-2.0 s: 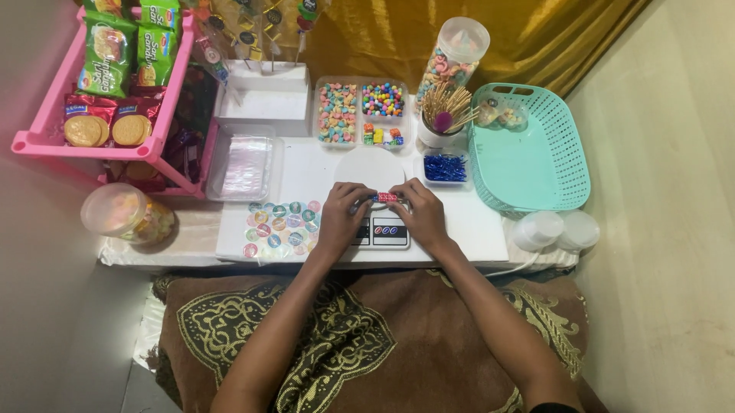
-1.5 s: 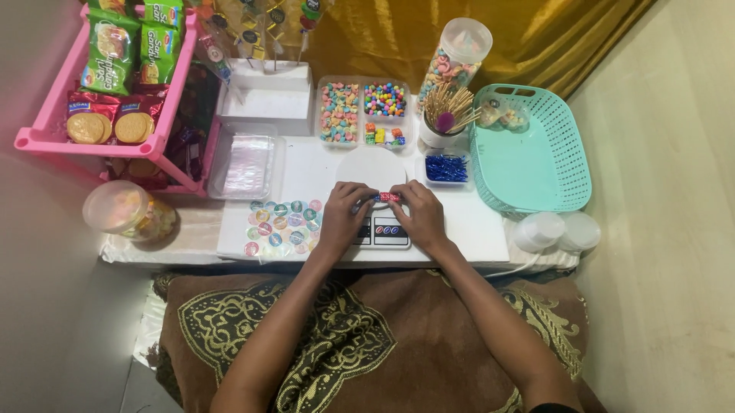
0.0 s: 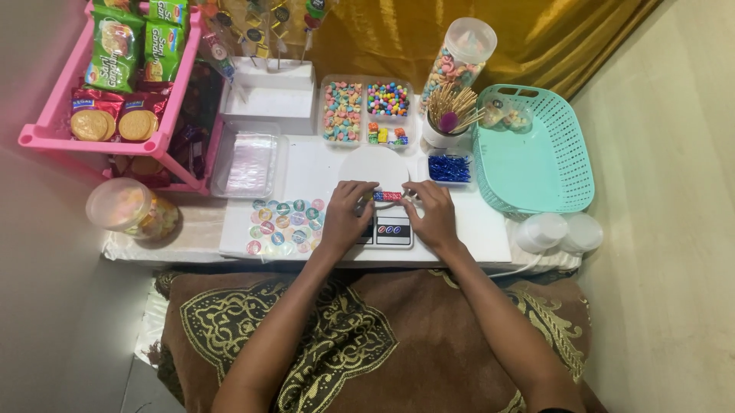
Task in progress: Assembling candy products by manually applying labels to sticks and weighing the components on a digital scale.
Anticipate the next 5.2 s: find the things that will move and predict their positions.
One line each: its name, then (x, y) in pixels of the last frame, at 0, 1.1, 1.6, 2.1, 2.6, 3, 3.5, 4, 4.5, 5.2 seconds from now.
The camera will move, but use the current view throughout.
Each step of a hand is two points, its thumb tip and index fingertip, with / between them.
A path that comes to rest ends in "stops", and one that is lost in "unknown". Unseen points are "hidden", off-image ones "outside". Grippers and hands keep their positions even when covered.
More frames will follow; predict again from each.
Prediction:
small clear plastic bag: hidden hidden hidden hidden (250, 168) (331, 179) (388, 202) (394, 205) (393, 206) (390, 210)
left hand: (372, 202)/(378, 183) (373, 201)/(378, 183) (364, 192)/(367, 175) (259, 176)/(253, 161) (253, 167)/(252, 159) (316, 172)/(325, 170) (369, 201)/(381, 197) (396, 216)/(400, 202) (387, 204)/(383, 204) (388, 207)/(382, 210)
right hand: (399, 199)/(401, 185) (415, 197)/(413, 195) (408, 198)/(411, 188) (405, 198)/(408, 187) (405, 199)/(407, 187) (428, 188)/(424, 176) (409, 198)/(404, 199) (393, 211)/(401, 216) (405, 206)/(402, 205) (395, 217)/(400, 203)

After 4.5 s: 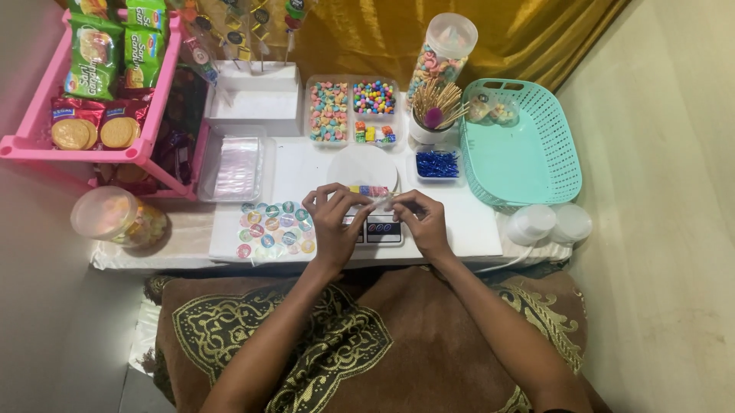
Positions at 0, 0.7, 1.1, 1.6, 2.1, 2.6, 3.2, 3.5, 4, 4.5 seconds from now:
small clear plastic bag: (381, 205) (378, 209) (379, 215) (377, 212) (377, 216) (377, 217) (365, 218) (361, 201) stops
left hand: (375, 203)/(370, 203) (376, 206)/(370, 209) (392, 220)/(381, 190) (381, 221)/(373, 185) (386, 234)/(383, 193) (385, 236)/(384, 197) (365, 229)/(370, 201) (352, 216)/(350, 194) (339, 198)/(339, 187) (338, 191)/(342, 187)
right hand: (393, 205)/(391, 204) (382, 216)/(387, 201) (386, 212)/(385, 213) (386, 228)/(388, 209) (384, 226)/(379, 224) (385, 231)/(376, 229) (390, 228)/(368, 224) (398, 217)/(379, 206) (394, 219)/(376, 204) (388, 222)/(371, 210)

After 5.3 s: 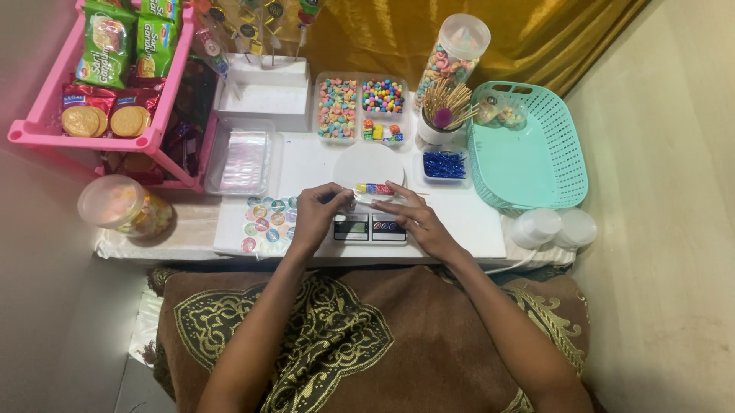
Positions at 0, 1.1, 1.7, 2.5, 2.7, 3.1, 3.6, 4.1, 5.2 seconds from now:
small clear plastic bag: (366, 201) (376, 213) (346, 190) stops
left hand: (354, 191)/(356, 199) (364, 223)/(376, 196) (342, 208)/(339, 179) (336, 211)/(333, 179) (338, 213)/(334, 181) (339, 215)/(337, 182) (337, 215)/(336, 181) (338, 215)/(336, 181) (337, 201)/(336, 191)
right hand: (396, 220)/(374, 204) (385, 228)/(374, 215) (417, 195)/(416, 185) (422, 194)/(423, 192) (424, 193)/(426, 190) (421, 194)/(422, 191) (425, 192)/(425, 190) stops

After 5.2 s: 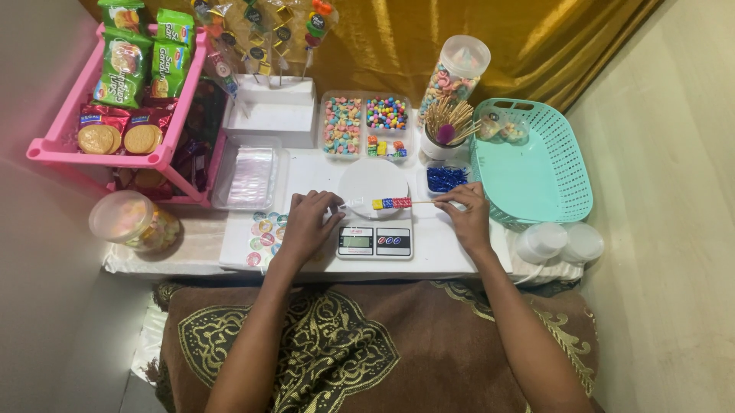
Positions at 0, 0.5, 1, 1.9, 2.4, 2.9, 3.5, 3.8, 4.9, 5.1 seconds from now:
small clear plastic bag: (356, 206) (356, 209) (352, 218) (353, 220) (359, 226) (380, 233) (377, 237) (381, 221) (368, 228) (365, 227)
left hand: (343, 214)/(343, 205) (346, 217)/(344, 209) (346, 221)/(343, 216) (348, 228)/(347, 212) (358, 232)/(357, 217) (375, 244)/(373, 231) (374, 248)/(374, 233) (382, 252)/(384, 203) (354, 225)/(355, 197) (352, 225)/(350, 205)
right hand: (434, 204)/(435, 201) (434, 205)/(434, 202) (434, 205)/(434, 202) (423, 208)/(422, 205) (419, 208)/(420, 202) (393, 228)/(394, 224) (384, 251)/(381, 238) (397, 232)/(390, 216) (399, 233)/(386, 233) (395, 242)/(385, 241)

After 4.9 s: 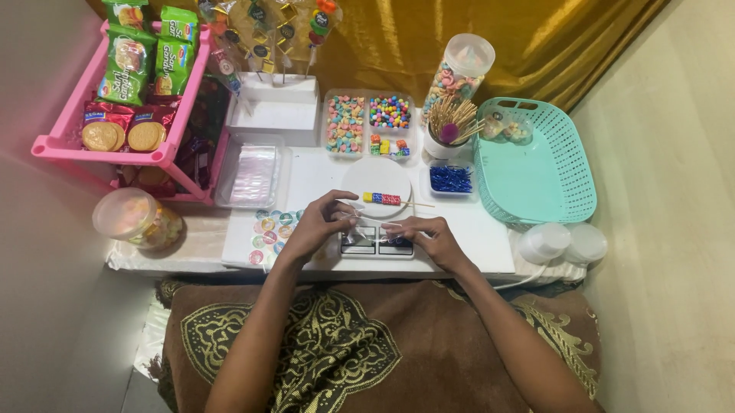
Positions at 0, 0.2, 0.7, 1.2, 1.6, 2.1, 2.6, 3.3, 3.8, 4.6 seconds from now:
small clear plastic bag: (370, 227) (367, 227) (366, 223) (383, 230) (376, 214) (355, 204) (357, 202) (362, 206) (374, 213) (382, 209)
left hand: (356, 225)/(357, 196) (354, 225)/(353, 205) (344, 204)/(346, 201) (384, 241)/(389, 214) (360, 220)/(366, 201) (346, 213)/(346, 191) (345, 214)/(341, 192) (350, 216)/(348, 191) (361, 219)/(359, 196) (379, 221)/(376, 178)
right hand: (401, 233)/(388, 232) (397, 241)/(387, 240) (395, 238)/(389, 236) (391, 243)/(384, 237) (398, 228)/(393, 219) (423, 210)/(421, 203) (428, 206)/(426, 207) (427, 203)/(425, 205) (422, 204)/(421, 208) (422, 208)/(422, 211)

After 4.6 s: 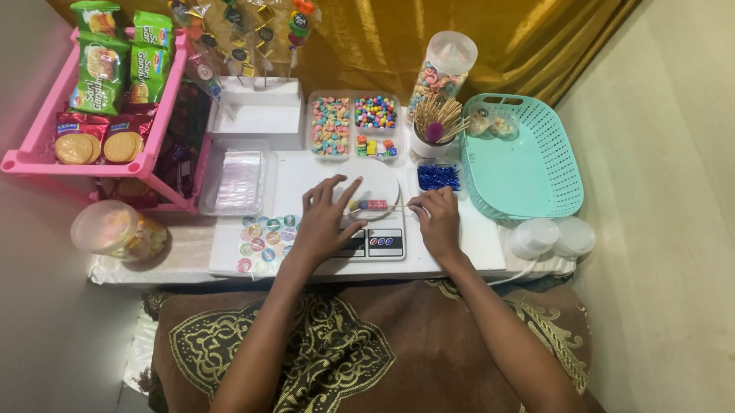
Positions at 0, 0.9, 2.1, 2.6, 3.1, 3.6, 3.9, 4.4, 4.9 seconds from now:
left hand: (367, 220)/(361, 177) (342, 217)/(341, 196) (343, 215)/(343, 193) (349, 214)/(349, 189) (369, 232)/(377, 208) stops

